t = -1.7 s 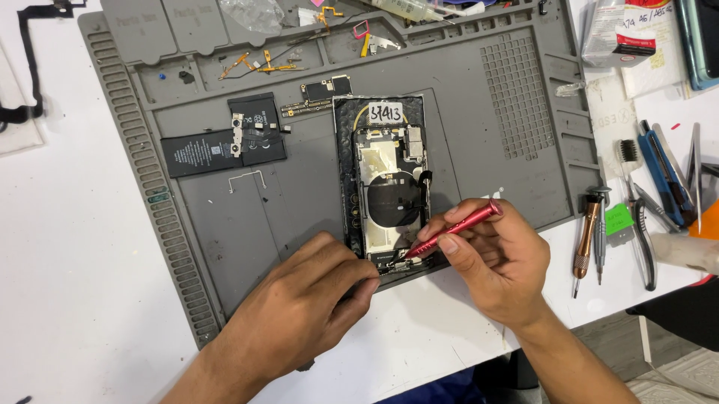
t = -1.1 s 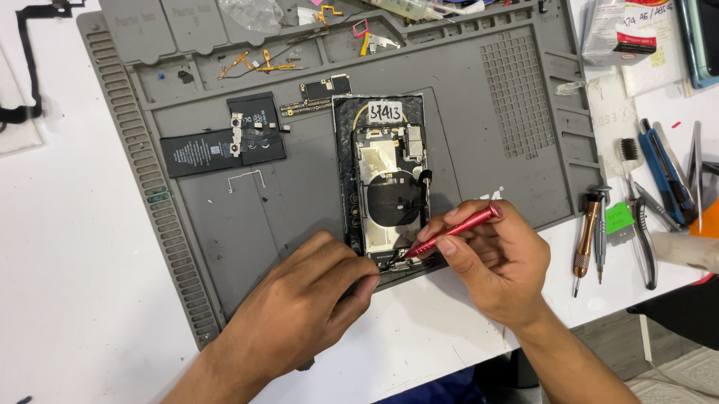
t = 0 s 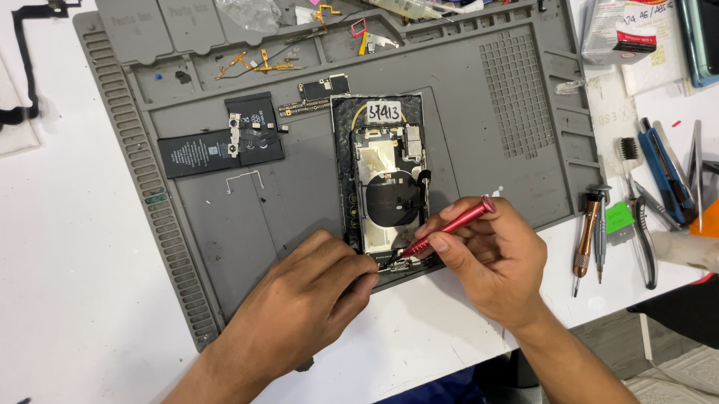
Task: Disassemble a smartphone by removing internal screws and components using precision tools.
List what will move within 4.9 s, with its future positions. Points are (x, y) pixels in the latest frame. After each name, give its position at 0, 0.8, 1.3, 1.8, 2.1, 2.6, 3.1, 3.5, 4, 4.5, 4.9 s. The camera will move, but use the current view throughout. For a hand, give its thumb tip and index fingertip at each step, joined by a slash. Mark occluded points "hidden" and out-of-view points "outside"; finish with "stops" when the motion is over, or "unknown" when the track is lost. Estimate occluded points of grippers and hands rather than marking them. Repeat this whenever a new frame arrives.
red precision screwdriver: (443, 232) (446, 234) (451, 237) (452, 237) (469, 228) (508, 242) (515, 253) stops
left hand: (375, 275)/(369, 274) (375, 276)/(369, 277) (376, 277)/(369, 278) (376, 276)/(370, 278) (377, 279)/(373, 272) (371, 279)/(367, 258) (373, 277)/(380, 260) (364, 276)/(380, 261) (364, 272)/(380, 263) stops
right hand: (436, 240)/(444, 222) (436, 241)/(455, 228) (442, 244)/(462, 230) (442, 244)/(460, 231) (467, 229)/(480, 217) (490, 245)/(507, 219) (430, 264)/(429, 234) (430, 271)/(424, 251) (433, 275)/(424, 260) (427, 276)/(423, 261) (418, 278)/(416, 257)

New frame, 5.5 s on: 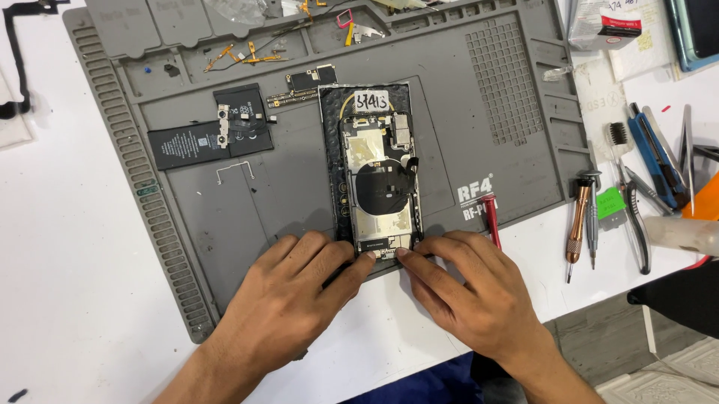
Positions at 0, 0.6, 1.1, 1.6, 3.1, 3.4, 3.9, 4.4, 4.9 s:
left hand: (342, 264)/(364, 258) (357, 262)/(358, 259) (351, 267)/(365, 258) (357, 277)/(377, 259) (382, 289)/(391, 249) (378, 294)/(389, 252) (386, 293)/(393, 253) (380, 295)/(393, 255) (375, 294)/(387, 268)
right hand: (409, 264)/(405, 251) (405, 263)/(395, 253) (411, 264)/(407, 250) (414, 264)/(413, 252) (415, 266)/(409, 253) (424, 263)/(423, 250) (426, 262)/(421, 248) (463, 251)/(466, 245) (509, 253)/(522, 244)

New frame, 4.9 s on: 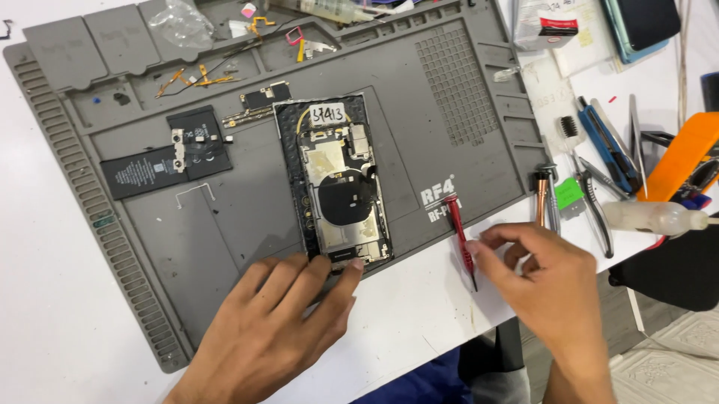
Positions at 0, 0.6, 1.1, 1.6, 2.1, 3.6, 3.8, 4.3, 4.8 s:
silver precision screwdriver: (553, 209) (563, 216) (579, 209) (543, 225) (521, 225) (538, 115) (525, 151) (416, 221) (405, 222)
left hand: (345, 298)/(353, 271) (340, 297)/(343, 270) (339, 298)/(343, 272) (340, 296)/(343, 272) (338, 297)/(343, 273) (338, 297)/(340, 274) (335, 276)/(332, 271) (344, 276)/(334, 271) (346, 278)/(332, 271)
right hand: (475, 245)/(486, 236) (567, 230)/(571, 221) (573, 223)/(586, 207) (543, 240)/(534, 226) (512, 236)/(525, 226) (510, 129)/(598, 98) (503, 167)/(606, 117) (414, 242)/(488, 159) (402, 246)/(474, 165)

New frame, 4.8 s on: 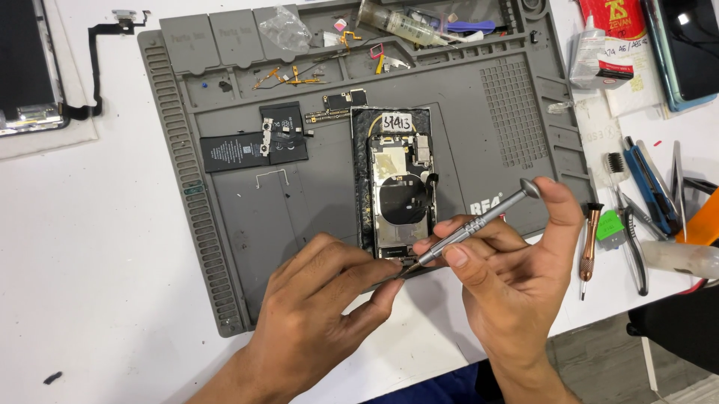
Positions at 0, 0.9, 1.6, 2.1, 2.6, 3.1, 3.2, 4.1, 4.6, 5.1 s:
silver precision screwdriver: (467, 230) (547, 171) (444, 221) (455, 236) (456, 238) (419, 258) (419, 256) (409, 265) (395, 265) (391, 269)
left hand: (402, 275)/(393, 266) (379, 248)/(380, 239) (388, 266)/(383, 265) (387, 265)/(386, 262) (391, 278)/(373, 255) (398, 304)/(385, 266) (398, 303)/(385, 266) (395, 300)/(381, 272) (392, 299)/(377, 283) (388, 297)/(375, 285)
right hand: (457, 253)/(534, 186) (520, 186)/(613, 146) (436, 240)/(502, 175) (437, 258)/(527, 207) (434, 260)/(524, 224) (407, 266)/(462, 254) (407, 265)/(462, 254) (397, 275)/(436, 273) (390, 270)/(404, 266) (397, 267)/(391, 264)

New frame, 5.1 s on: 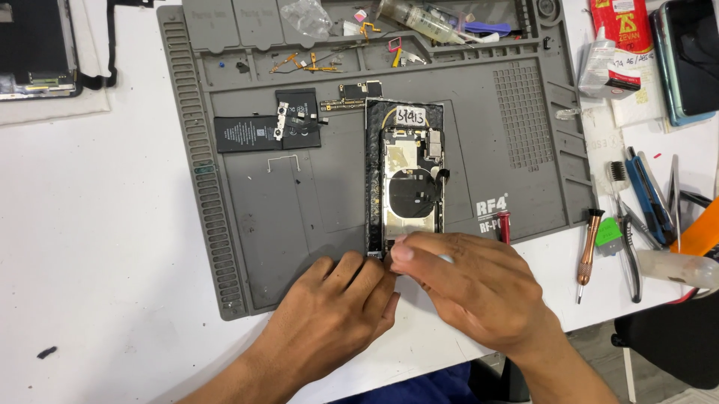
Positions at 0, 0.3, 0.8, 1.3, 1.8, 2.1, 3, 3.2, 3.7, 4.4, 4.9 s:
silver precision screwdriver: (402, 258) (401, 260) (397, 264) (634, 181) (584, 176) (584, 174) (497, 263) (491, 262) (495, 271) (491, 270) (439, 260)
left hand: (393, 288)/(381, 276) (391, 285)/(379, 282) (392, 286)/(380, 278) (392, 291)/(392, 261) (393, 301)/(395, 278) (398, 304)/(398, 278) (416, 284)/(410, 270) (415, 279)/(406, 278) (409, 272)/(404, 275) (414, 279)/(404, 257) (399, 288)/(397, 249)
right hand: (407, 257)/(406, 251) (404, 258)/(408, 247) (414, 265)/(383, 267) (621, 172)/outside (575, 175)/(652, 149) (571, 172)/(648, 146) (498, 274)/(573, 206) (489, 272)/(563, 206) (486, 281)/(583, 229) (474, 281)/(571, 232) (421, 265)/(462, 243)

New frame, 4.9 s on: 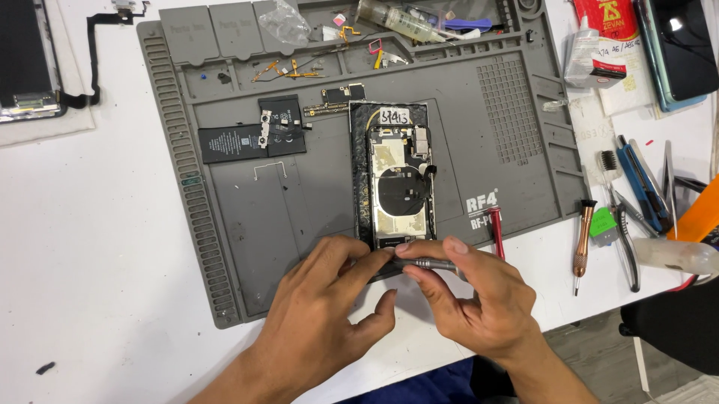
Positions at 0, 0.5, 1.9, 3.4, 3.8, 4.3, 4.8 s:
silver precision screwdriver: (429, 264) (418, 261) hidden (581, 149) (546, 213) (477, 253) (563, 208)
left hand: (392, 292)/(388, 254) (382, 288)/(383, 254) (374, 284)/(376, 242) (378, 286)/(392, 257) (393, 268)/(391, 270) (399, 270)/(394, 268) (406, 285)/(399, 280)
right hand: (413, 269)/(449, 246) (403, 264)/(432, 244) (395, 290)/(381, 284) (567, 146)/(659, 109) (522, 226)/(631, 168) (467, 272)/(557, 202) (553, 217)/(580, 184)

